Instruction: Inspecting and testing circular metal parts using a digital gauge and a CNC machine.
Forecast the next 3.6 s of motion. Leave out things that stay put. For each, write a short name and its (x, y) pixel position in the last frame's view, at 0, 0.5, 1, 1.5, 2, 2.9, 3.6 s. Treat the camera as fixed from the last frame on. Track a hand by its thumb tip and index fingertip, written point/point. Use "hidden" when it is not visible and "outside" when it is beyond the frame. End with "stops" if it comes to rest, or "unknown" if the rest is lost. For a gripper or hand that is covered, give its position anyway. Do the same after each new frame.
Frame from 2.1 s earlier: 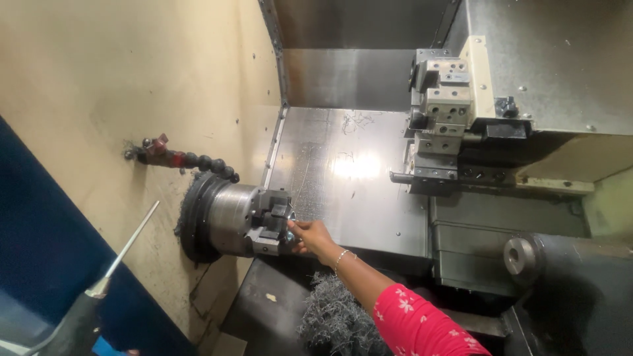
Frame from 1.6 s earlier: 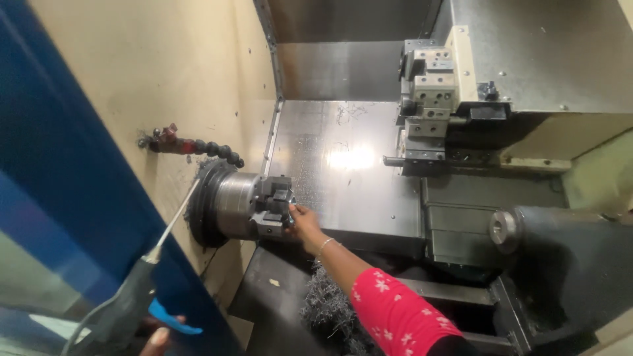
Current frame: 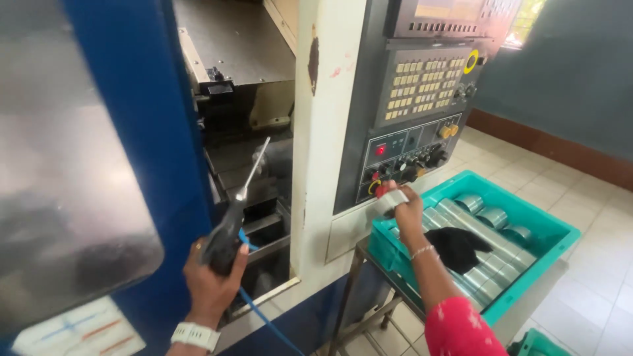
black air blow gun with metal nozzle: (228, 229) (253, 339) outside outside outside outside outside
shiny machined metal ring: (392, 202) (357, 291) (338, 325) (346, 330) (359, 336) (362, 347) (362, 323)
blue sliding machine door with window: (69, 163) (176, 221) stops
right hand: (388, 188)/(387, 189) (352, 270)/(352, 279) (332, 308)/(332, 312) (347, 325)/(343, 318) (358, 328)/(347, 319) (362, 341)/(351, 327) (348, 303)/(342, 301)

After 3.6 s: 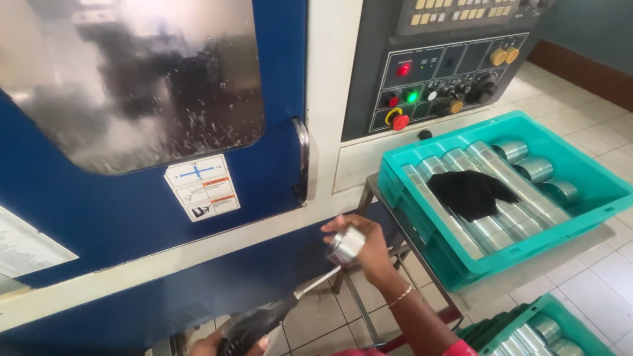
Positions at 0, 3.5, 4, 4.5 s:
shiny machined metal ring: (346, 246) outside hidden hidden
left hand: (263, 334)/(248, 310) outside unknown

